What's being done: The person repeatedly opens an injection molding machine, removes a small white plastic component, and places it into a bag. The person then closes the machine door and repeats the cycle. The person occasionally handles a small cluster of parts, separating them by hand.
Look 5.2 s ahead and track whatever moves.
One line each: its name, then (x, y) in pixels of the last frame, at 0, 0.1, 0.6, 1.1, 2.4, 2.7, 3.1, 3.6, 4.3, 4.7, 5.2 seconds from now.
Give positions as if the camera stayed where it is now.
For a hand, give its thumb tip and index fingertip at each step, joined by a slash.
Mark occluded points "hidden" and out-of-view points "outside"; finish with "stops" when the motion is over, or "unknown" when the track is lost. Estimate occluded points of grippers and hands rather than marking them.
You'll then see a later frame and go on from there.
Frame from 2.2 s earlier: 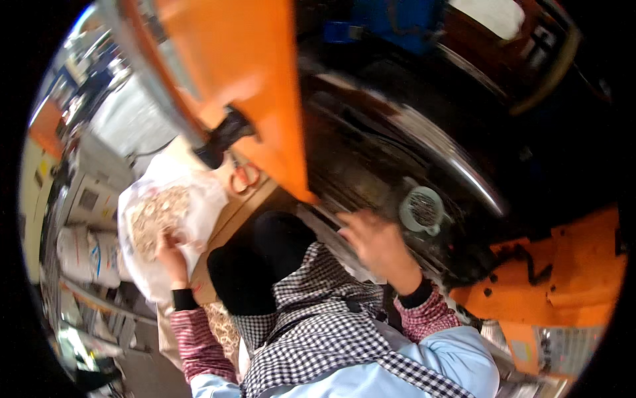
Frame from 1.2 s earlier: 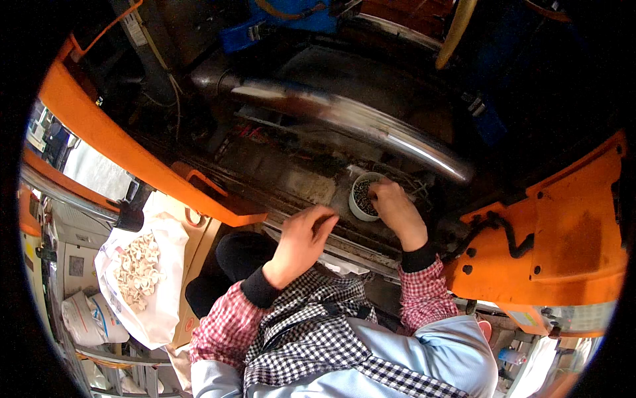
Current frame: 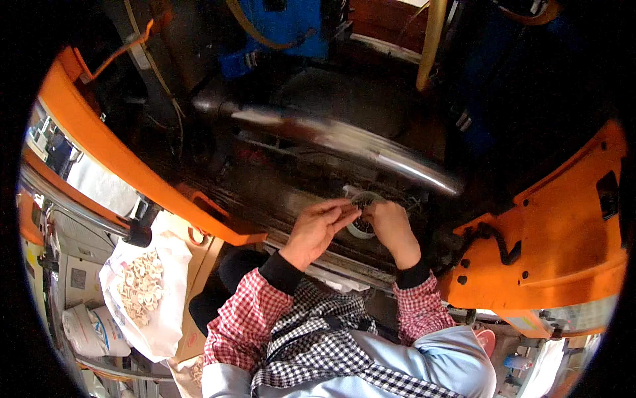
left hand: (339, 207)/(350, 202) (335, 208)/(344, 205) (310, 212)/(321, 213) (301, 227)/(314, 226) (273, 164)/(290, 168) (274, 177)/(296, 180) (286, 202)/(303, 203) (285, 203)/(303, 205) (269, 176)/(290, 188) (276, 171)/(298, 168) (290, 204)/(302, 199)
right hand: (370, 216)/(370, 214) (367, 214)/(367, 211) (359, 41)/(360, 37) (349, 20)/(359, 15) (289, 165)/(287, 158) (346, 11)/(349, 11) (347, 3)/(353, 5) (344, 6)/(348, 3) (287, 183)/(284, 172) (288, 107)/(286, 104) outside

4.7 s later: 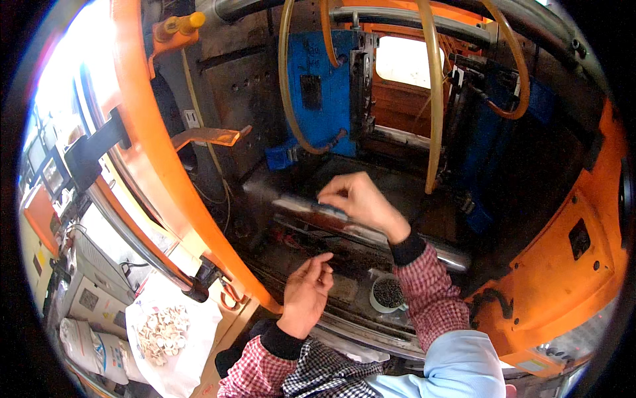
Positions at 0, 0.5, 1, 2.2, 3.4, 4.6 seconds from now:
orange sliding machine door: (149, 169) (149, 169) (149, 169) (149, 169) (126, 162) (162, 181)
left hand: (313, 256)/(329, 254) (321, 282)/(331, 278) (321, 285)/(330, 280) (290, 271)/(316, 288) (179, 281)/(158, 268) (233, 275)/(223, 264)
right hand: (324, 204)/(322, 201) (376, 81)/(379, 83) (370, 81)/(375, 83) (310, 283)/(306, 276) (372, 62)/(375, 63) (285, 352)/(275, 343)

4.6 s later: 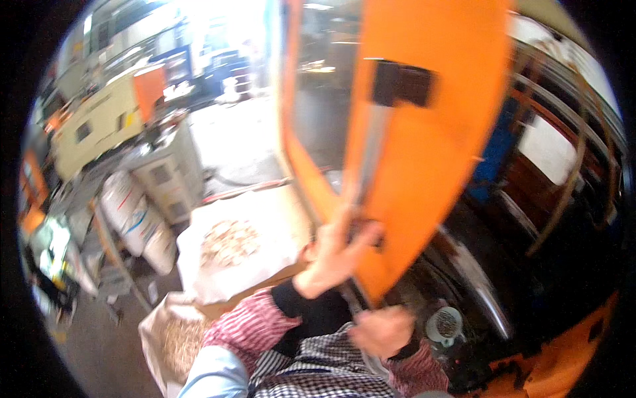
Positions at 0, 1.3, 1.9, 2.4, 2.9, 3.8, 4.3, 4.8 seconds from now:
orange sliding machine door: (397, 129) (382, 202) stops
white plastic runner with molded parts: hidden hidden (241, 243) (241, 303) (228, 318) (219, 312) (223, 313) (228, 309)
white plastic disc with stem: hidden hidden hidden (267, 328) (262, 330) (245, 262) hidden hidden
white plastic disc with stem: hidden hidden hidden (252, 316) (243, 324) (230, 312) (237, 320) (250, 327)
white plastic disc with stem: hidden hidden hidden (236, 297) (217, 315) (213, 312) (217, 311) (222, 302)
white plastic disc with stem: hidden hidden hidden (218, 283) (195, 306) (195, 317) (196, 306) (212, 289)
left hand: (374, 231)/(368, 219) outside (267, 344)/(273, 344) (243, 314)/(246, 301) (235, 325)/(239, 324) (225, 317)/(229, 316) (234, 321)/(237, 319) (233, 319)/(240, 320)
right hand: (375, 312)/(375, 300) (305, 331)/(305, 324) (238, 243)/(243, 238) (262, 284)/(257, 287) (261, 336)/(252, 324) (242, 266)/(248, 271) (240, 323)/(235, 313) (247, 324)/(251, 317)

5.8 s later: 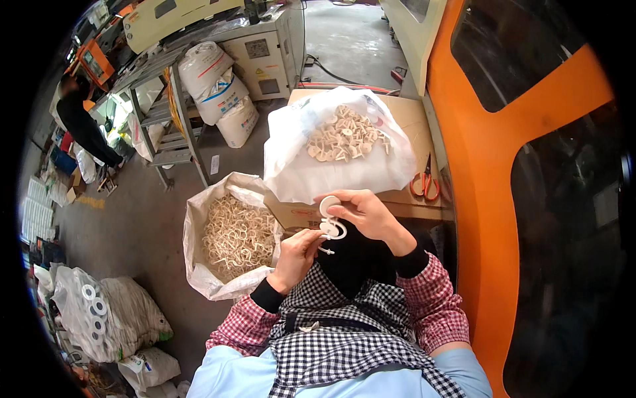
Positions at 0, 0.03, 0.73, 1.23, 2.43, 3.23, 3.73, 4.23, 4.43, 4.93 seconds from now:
white plastic runner with molded parts: (330, 229) (332, 229) (340, 252) (320, 241) (343, 245) (314, 238) (298, 224) (296, 213) (315, 217) (375, 230)
white plastic disc with stem: (329, 229) (330, 230) (338, 246) (317, 237) (346, 236) (328, 256) (348, 176) hidden hidden hidden
white plastic disc with stem: (330, 206) (335, 206) (341, 220) (317, 214) (353, 223) (315, 268) (321, 250) (331, 232) (345, 243) (373, 257)
left hand: (323, 242)/(324, 236) (323, 242)/(324, 236) (338, 258)/(342, 253) (315, 245)/(321, 247) (327, 240)/(331, 235) (317, 240)/(327, 251) (299, 230)/(305, 239) (317, 229)/(320, 228) (337, 239)/(336, 235) (367, 255)/(367, 250)
right hand: (330, 210)/(320, 200) (333, 209)/(323, 199) (346, 216)/(337, 219) (369, 185)/(362, 177) (344, 243)/(342, 231) (334, 260)/(328, 249) (351, 166)/(346, 185) (338, 232)/(335, 225) (348, 240)/(343, 233) (374, 258)/(372, 253)

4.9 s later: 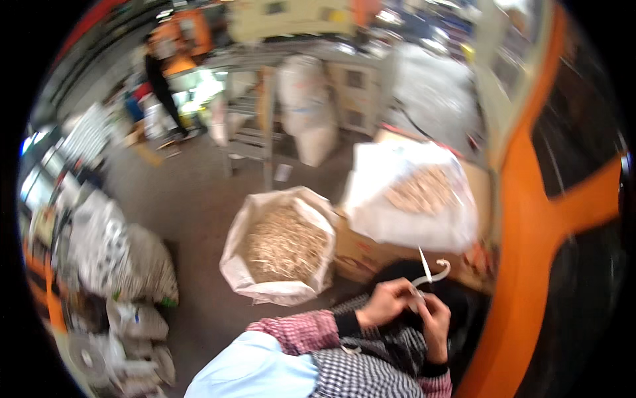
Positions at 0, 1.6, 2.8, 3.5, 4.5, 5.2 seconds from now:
orange sliding machine door: (552, 219) (552, 219) (552, 219) hidden (614, 194) (619, 156)
white plastic disc with stem: (417, 300) (378, 295) hidden hidden hidden hidden
left hand: (413, 297)/(414, 292) (301, 268)/(300, 269) (362, 254)/(365, 253) unknown
right hand: (418, 301)/(417, 296) (383, 291)/(380, 298) (428, 343)/(422, 333) outside (502, 392)/(507, 387) unknown

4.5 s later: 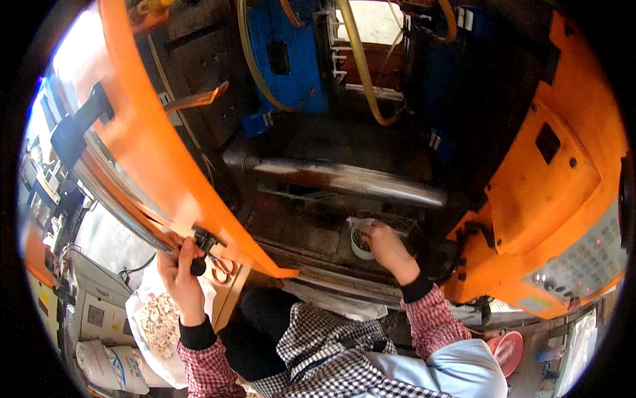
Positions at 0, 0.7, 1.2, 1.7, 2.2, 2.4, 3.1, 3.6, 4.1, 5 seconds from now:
orange sliding machine door: (139, 149) (111, 137) (157, 166) (170, 193) stops
white plastic runner with molded parts: (338, 58) (335, 50) (273, 149) (200, 340) (174, 327) hidden hidden hidden hidden hidden
left hand: (185, 241)/(183, 237) (176, 237)/(172, 240) (182, 242)/(171, 238) (218, 335)/(225, 329) (178, 332)/(176, 334) (212, 313)/(215, 312) (308, 285)/(306, 283) (349, 236)/(355, 240) (355, 221)/(368, 231) (352, 225)/(361, 227)
right hand: (364, 237)/(361, 229) (350, 53)/(347, 53) (356, 95)/(361, 94) (232, 338)/(220, 326) (369, 250)/(365, 245) (389, 246)/(385, 240) (381, 237)/(375, 229) (381, 236)/(376, 230) (379, 231)/(377, 224) (366, 225)/(364, 219)

